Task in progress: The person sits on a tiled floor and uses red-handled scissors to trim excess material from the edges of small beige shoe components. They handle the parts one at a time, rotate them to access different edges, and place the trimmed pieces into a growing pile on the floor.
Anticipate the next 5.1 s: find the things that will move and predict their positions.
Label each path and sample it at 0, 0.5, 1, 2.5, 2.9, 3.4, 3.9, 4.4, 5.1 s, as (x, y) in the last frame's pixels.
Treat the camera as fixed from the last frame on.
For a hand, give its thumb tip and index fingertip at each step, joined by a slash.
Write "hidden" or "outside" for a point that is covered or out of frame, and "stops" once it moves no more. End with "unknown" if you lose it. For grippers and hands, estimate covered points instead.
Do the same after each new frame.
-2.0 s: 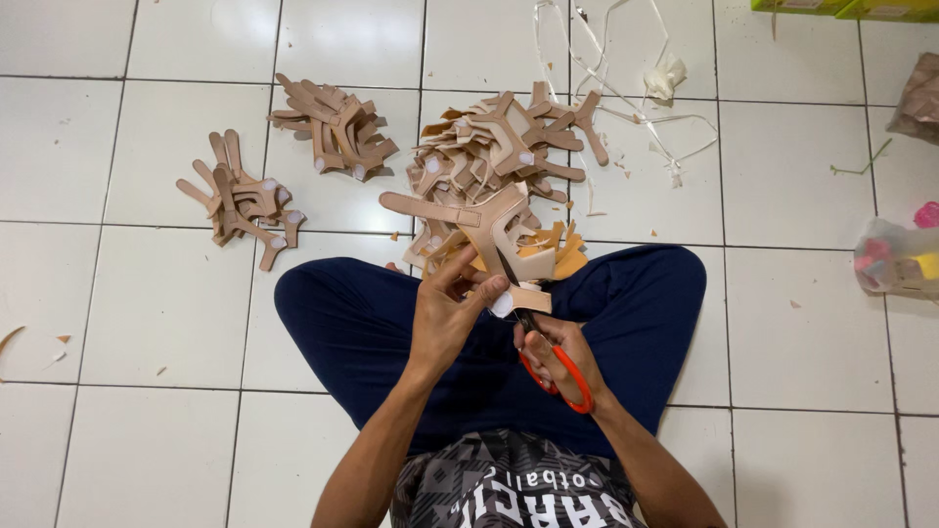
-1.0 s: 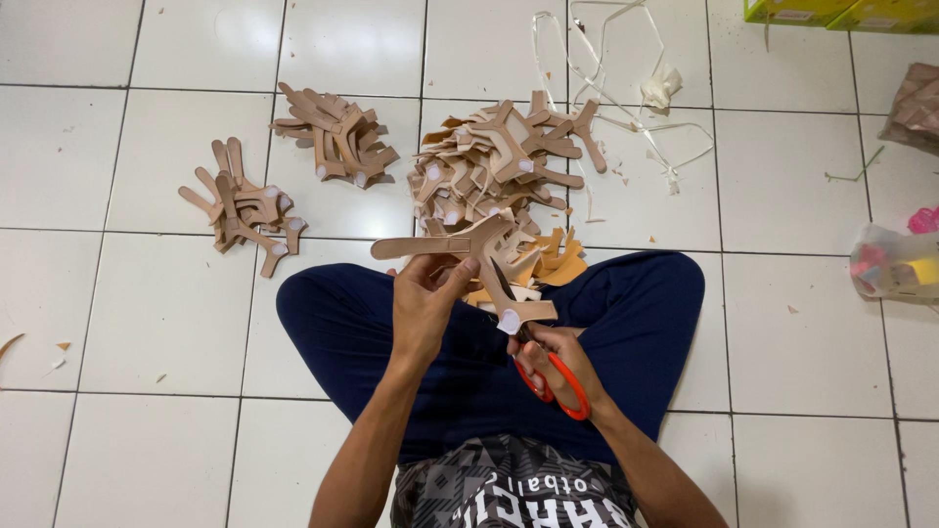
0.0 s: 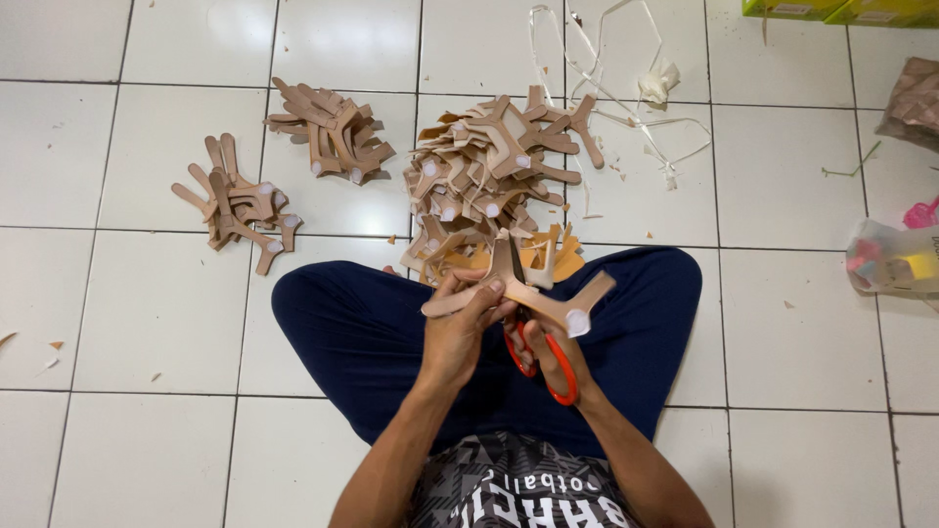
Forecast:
red-handled scissors: (528, 323) (535, 319) (534, 327) (537, 350) (545, 342) (549, 350) (570, 302) (563, 250) (561, 243)
beige branched sandal piece: (503, 286) (478, 280) (449, 279) (466, 305) (469, 309) (480, 315) (434, 227) (334, 108) (334, 108)
left hand: (492, 283)/(487, 274) (465, 271)/(470, 273) (469, 267)/(471, 264) (475, 295)/(472, 273) (476, 297)/(472, 280) (473, 307)/(475, 301) (428, 228)/(411, 203) (343, 174)/(313, 170) (306, 148)/(278, 138)
right hand: (534, 320)/(508, 334) (531, 321)/(520, 338) (534, 338)/(524, 350) (536, 359)/(528, 373) (533, 353)/(530, 361) (522, 378)/(533, 331) (559, 301)/(555, 323) (563, 243)/(547, 262) (558, 235)/(545, 253)

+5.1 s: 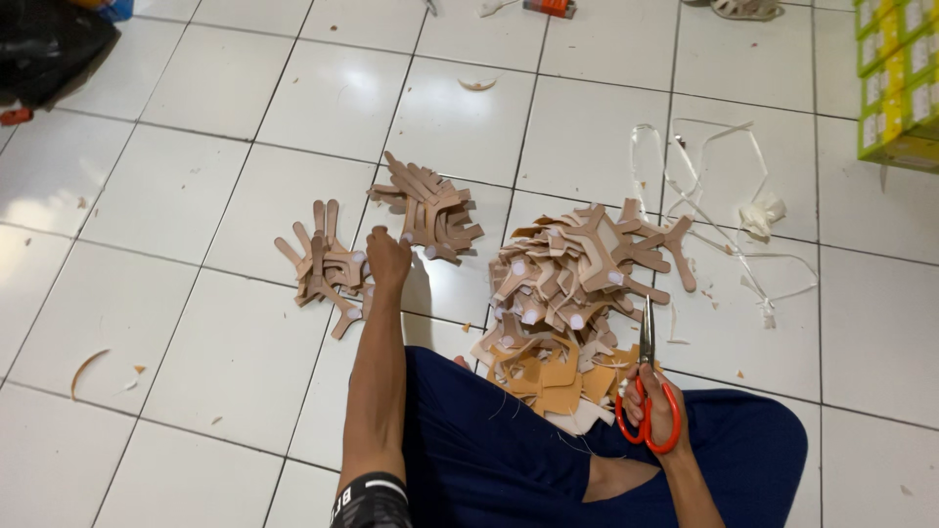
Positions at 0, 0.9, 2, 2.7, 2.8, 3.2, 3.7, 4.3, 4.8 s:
red-handled scissors: (648, 373) (640, 371) (655, 364) (653, 361) (654, 359) (703, 353) (685, 340) (666, 300) (625, 373)
beige branched sandal piece: (594, 245) (594, 245) (594, 245) (617, 243) (623, 243) (614, 265) (609, 345) (485, 412) (547, 386)
beige sandal piece with cream lining: hidden hidden hidden hidden hidden (632, 239) (637, 278) (624, 276) (602, 261)
left hand: (406, 230)/(382, 217) (356, 182)/(359, 184) (523, 278)/(524, 269) (622, 239)/(613, 220) (632, 239)/(624, 216) (652, 264)/(636, 264) (643, 309)/(648, 308) (505, 372)/(519, 352) (492, 357)/(501, 345)
right hand: (646, 364)/(627, 378) (637, 365)/(620, 376) (659, 357)/(630, 371) (655, 350)/(628, 365) (653, 348)/(630, 363) (684, 327)/(692, 334) (657, 328)/(671, 323) (645, 277)/(660, 281) (607, 376)/(607, 370)

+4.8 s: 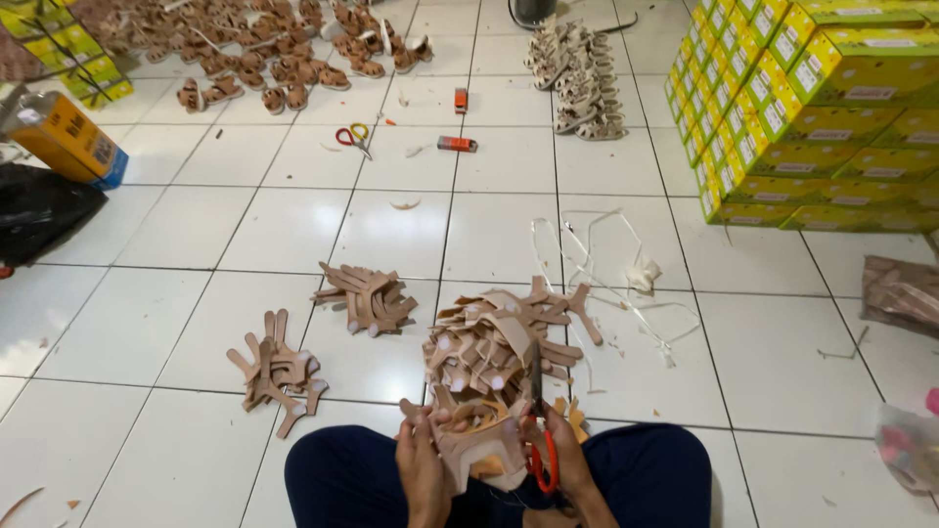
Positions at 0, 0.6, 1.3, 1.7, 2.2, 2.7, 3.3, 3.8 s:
red-handled scissors: (538, 418) (563, 462) (514, 485) (522, 489) (533, 478) (562, 474) (605, 452) (528, 505)
beige branched sandal piece: (477, 444) (504, 464) (442, 453) (458, 459) (460, 463) (494, 452) (529, 461) (451, 416)
left hand: (419, 421)/(430, 410) (514, 457)/(509, 449) (461, 432)/(458, 421) (472, 434)/(471, 425) (486, 439)/(486, 433) (489, 428)/(491, 421) (498, 472)/(506, 459) (441, 434)/(444, 422)
right hand: (523, 423)/(524, 418) (533, 454)/(545, 445) (523, 502)/(509, 504) (522, 490)/(502, 503) (545, 481)/(521, 493) (551, 484)/(545, 466) (576, 454)/(584, 436) outside/(529, 486)

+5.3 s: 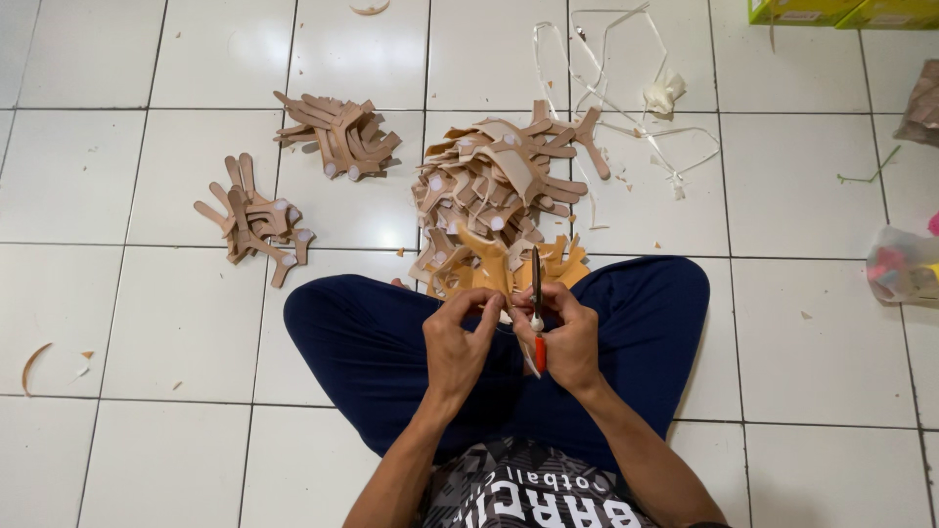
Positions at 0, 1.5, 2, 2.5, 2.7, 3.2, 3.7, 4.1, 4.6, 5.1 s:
red-handled scissors: (538, 317) (561, 271) (542, 301) (545, 310) (559, 295) (538, 352) (554, 332) (582, 296) (569, 291) (574, 290)
beige branched sandal piece: (500, 279) (506, 292) (517, 291) (516, 292) (518, 315) (489, 332) (499, 333) (544, 253) (493, 269) (498, 304)
left hand: (498, 302)/(497, 292) (496, 311)/(505, 312) (523, 293)/(505, 262) (505, 284)/(502, 274) (504, 293)/(502, 285) (469, 290)/(471, 285) (478, 293)/(481, 291) (541, 312)/(529, 289) (514, 293)/(519, 286) (522, 317)/(523, 299)
right hand: (512, 313)/(524, 294) (522, 273)/(538, 260) (519, 292)/(534, 271) (515, 297)/(540, 276) (522, 297)/(540, 281) (542, 358)/(523, 363) (530, 357)/(527, 334) (550, 294)/(569, 276) (533, 298)/(541, 284) (545, 299)/(549, 280)

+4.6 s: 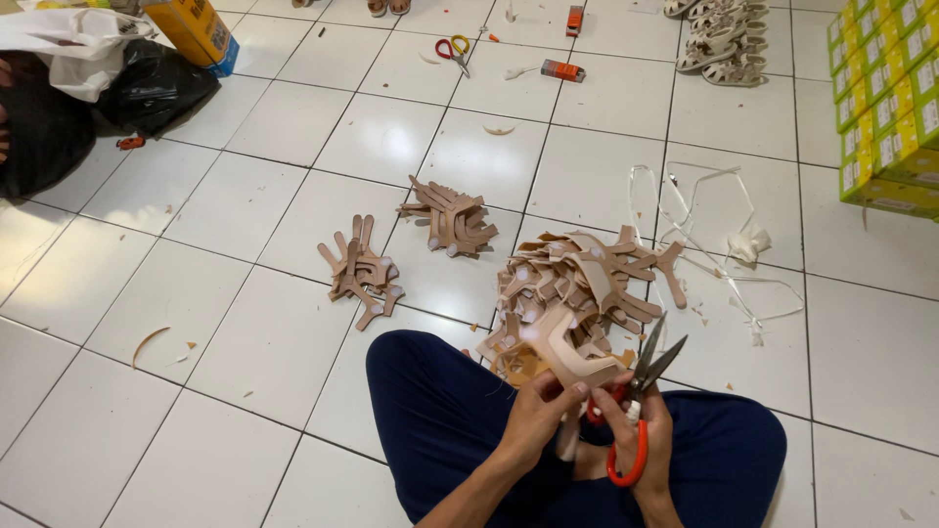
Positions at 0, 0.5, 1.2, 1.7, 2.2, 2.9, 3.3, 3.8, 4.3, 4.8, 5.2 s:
red-handled scissors: (637, 397) (641, 400) (595, 416) (584, 432) (577, 436) (575, 440) (574, 440) (576, 444) (580, 423) (582, 427) (578, 435)
beige branched sandal piece: (566, 358) (564, 393) (506, 351) (502, 351) (497, 348) (494, 347) (490, 346) (494, 351) (524, 374) (497, 348) (498, 347)
left hand: (583, 385)/(586, 382) (587, 410)/(589, 395) (532, 358)/(539, 355) (528, 355)/(535, 348) (525, 353)/(531, 346) (524, 354)/(524, 348) (521, 353)/(524, 348) (525, 357)/(527, 349) (549, 380)/(555, 375) (517, 367)/(528, 366) (516, 373)/(523, 386)
right hand: (600, 395)/(610, 384) (610, 400)/(616, 384) (580, 420)/(582, 399) (580, 421)/(562, 424) (571, 431)/(554, 440) (575, 435)/(554, 443) (574, 439)/(550, 450) (566, 441)/(559, 463) (578, 424)/(557, 434) (589, 431)/(561, 434) (578, 438)/(557, 447)

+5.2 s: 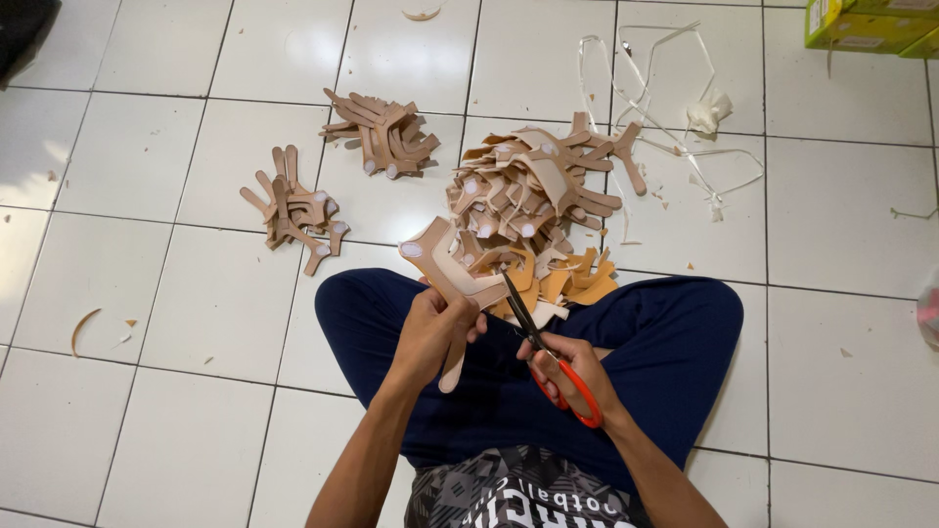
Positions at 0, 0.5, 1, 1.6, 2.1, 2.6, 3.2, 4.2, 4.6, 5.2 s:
red-handled scissors: (541, 349) (550, 349) (541, 368) (534, 373) (541, 370) (544, 367) (542, 358) (541, 369) (544, 372) (546, 344)
beige branched sandal piece: (448, 276) (471, 257) (489, 274) (489, 267) (483, 265) (497, 264) (511, 282) (511, 307) (515, 306) (538, 311)
left hand: (470, 299)/(480, 311) (456, 281)/(456, 261) (478, 304)/(478, 276) (469, 289)/(476, 261) (468, 292)/(472, 259) (486, 296)/(482, 265) (510, 310)/(499, 270) (487, 282)/(485, 265) (482, 282)/(481, 270) (513, 304)/(511, 302)
right hand: (540, 354)/(522, 362) (541, 352)/(532, 361) (529, 376)/(526, 383) (528, 378)/(525, 393) (539, 377)/(526, 387) (544, 373)/(535, 390) (542, 361)/(527, 377) (542, 369)/(541, 396) (540, 370)/(531, 388) (547, 345)/(522, 356)

